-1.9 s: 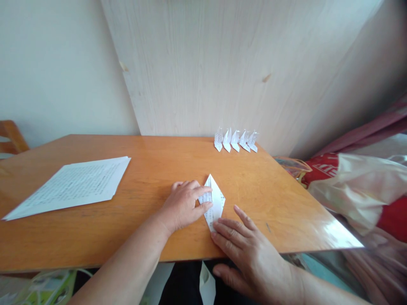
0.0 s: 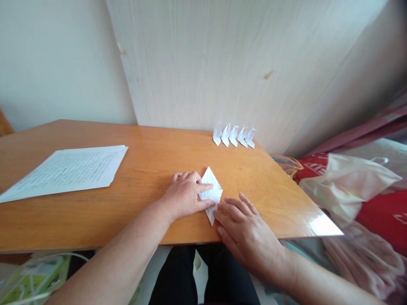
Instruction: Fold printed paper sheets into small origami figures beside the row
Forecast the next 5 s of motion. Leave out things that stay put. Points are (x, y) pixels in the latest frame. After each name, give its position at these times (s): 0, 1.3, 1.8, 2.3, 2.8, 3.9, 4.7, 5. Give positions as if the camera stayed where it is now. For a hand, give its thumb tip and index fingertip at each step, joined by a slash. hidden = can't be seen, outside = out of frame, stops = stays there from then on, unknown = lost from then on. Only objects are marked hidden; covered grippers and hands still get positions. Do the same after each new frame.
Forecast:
left hand: (214, 204)/(213, 189) (210, 195)/(207, 170) (209, 185)/(207, 177) (211, 187)/(217, 181) (218, 190)/(213, 175) (218, 188)/(215, 174) (203, 182)/(207, 175) (202, 199)/(210, 191)
right hand: (221, 229)/(211, 218) (214, 244)/(207, 228) (214, 244)/(207, 227) (213, 245)/(208, 227) (211, 246)/(204, 223) (212, 245)/(207, 227) (216, 244)/(211, 233) (216, 244)/(211, 233)

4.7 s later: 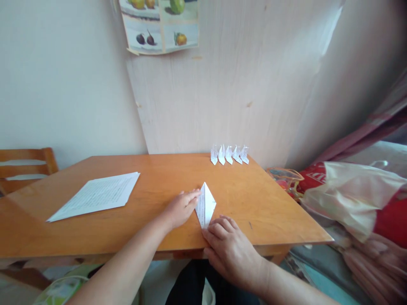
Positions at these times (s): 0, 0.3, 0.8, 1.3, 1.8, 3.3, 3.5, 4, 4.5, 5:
partly folded printed origami paper: (205, 204) (205, 206) (205, 207) (205, 208) (203, 220) (195, 226) (192, 230) (195, 241) outside outside
left hand: (198, 198)/(203, 192) (198, 213)/(206, 206) (202, 215)/(209, 208) (203, 217)/(210, 209) (204, 283)/(206, 218) (204, 231)/(202, 216) (202, 231)/(195, 216) (190, 234)/(191, 226) (190, 249)/(189, 253) (188, 265)/(186, 269)
right hand: (208, 251)/(204, 241) (208, 251)/(204, 241) (209, 252)/(202, 239) (225, 251)/(216, 238) (227, 258)/(219, 242) (213, 255)/(209, 262) (205, 255)/(199, 263) (194, 258)/(193, 270) (192, 303)/outside (193, 267)/(197, 273)

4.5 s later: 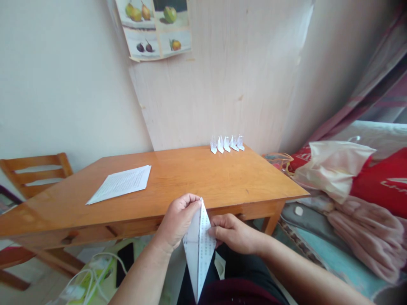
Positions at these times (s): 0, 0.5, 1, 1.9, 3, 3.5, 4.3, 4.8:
partly folded printed origami paper: (199, 244) (204, 243) (207, 254) (204, 255) (201, 251) (203, 254) (212, 247) (208, 248)
left hand: (204, 201)/(203, 206) (204, 204)/(203, 209) (204, 206)/(204, 215) (205, 209)/(203, 216) (205, 209)/(204, 216) (206, 209)/(205, 215) (201, 203)/(204, 211) (200, 201)/(198, 211)
right hand: (209, 232)/(216, 241) (208, 202)/(211, 209) (208, 205)/(213, 211) (207, 207)/(212, 211) (210, 205)/(212, 212) (207, 205)/(211, 212) (206, 209)/(212, 215) (205, 214)/(210, 220)

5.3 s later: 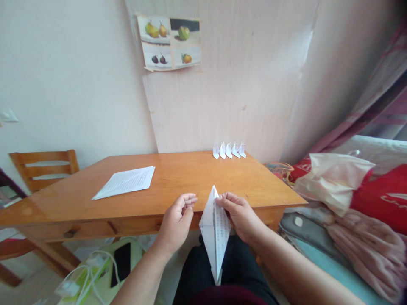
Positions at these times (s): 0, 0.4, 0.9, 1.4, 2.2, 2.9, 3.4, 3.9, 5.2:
partly folded printed origami paper: (215, 229) (218, 225) (206, 185) (208, 186) (210, 190) (211, 192) (210, 190) (208, 188) (210, 186)
left hand: (191, 206)/(195, 197) (205, 220)/(216, 206) (205, 183)/(203, 179) (207, 184)/(205, 177) (207, 190)/(205, 177) (207, 192)/(214, 187) (208, 190)/(206, 182) (207, 188)/(205, 188) (207, 188)/(209, 181)
right hand: (216, 199)/(220, 207) (221, 196)/(222, 201) (229, 188)/(229, 193) (226, 188)/(228, 193) (213, 187)/(212, 181) (217, 182)/(216, 184) (217, 182)/(216, 184) (219, 182)/(219, 185) (221, 184)/(214, 176)

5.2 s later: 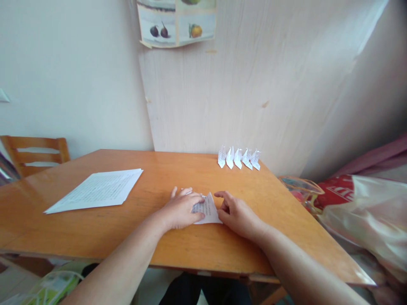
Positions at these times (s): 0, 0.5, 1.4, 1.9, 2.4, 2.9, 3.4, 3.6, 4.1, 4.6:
left hand: (201, 214)/(207, 203) (194, 217)/(209, 196) (198, 220)/(201, 203) (198, 216)/(201, 207) (198, 223)/(202, 201) (195, 203)/(201, 205) (197, 204)/(204, 195) (195, 203)/(204, 192) (197, 202)/(205, 190) (201, 205)/(206, 188)
right hand: (222, 212)/(215, 197) (216, 205)/(204, 205) (219, 213)/(210, 213) (217, 212)/(211, 214) (216, 206)/(211, 210) (214, 206)/(212, 202) (217, 200)/(218, 202) (216, 198)/(218, 201) (217, 203)/(218, 203) (216, 199)/(216, 200)

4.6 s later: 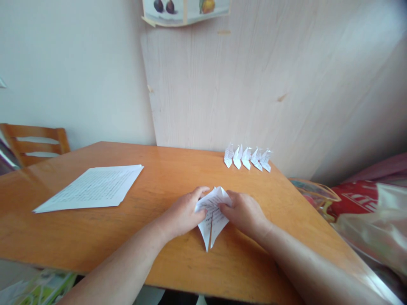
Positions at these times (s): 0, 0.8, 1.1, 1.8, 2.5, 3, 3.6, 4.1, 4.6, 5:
left hand: (206, 211)/(212, 191) (203, 205)/(207, 206) (202, 207)/(209, 207) (205, 206)/(205, 209) (202, 208)/(204, 209) (203, 210)/(204, 210) (202, 210)/(203, 211) (207, 210)/(204, 206) (206, 206)/(204, 208) (210, 210)/(207, 210)
right hand: (223, 205)/(223, 205) (224, 206)/(223, 206) (223, 206)/(223, 205) (222, 206)/(225, 209) (219, 206)/(222, 211) (227, 198)/(226, 206) (232, 216)/(226, 220) (228, 214)/(230, 216) (226, 214)/(224, 215) (223, 197)/(229, 204)

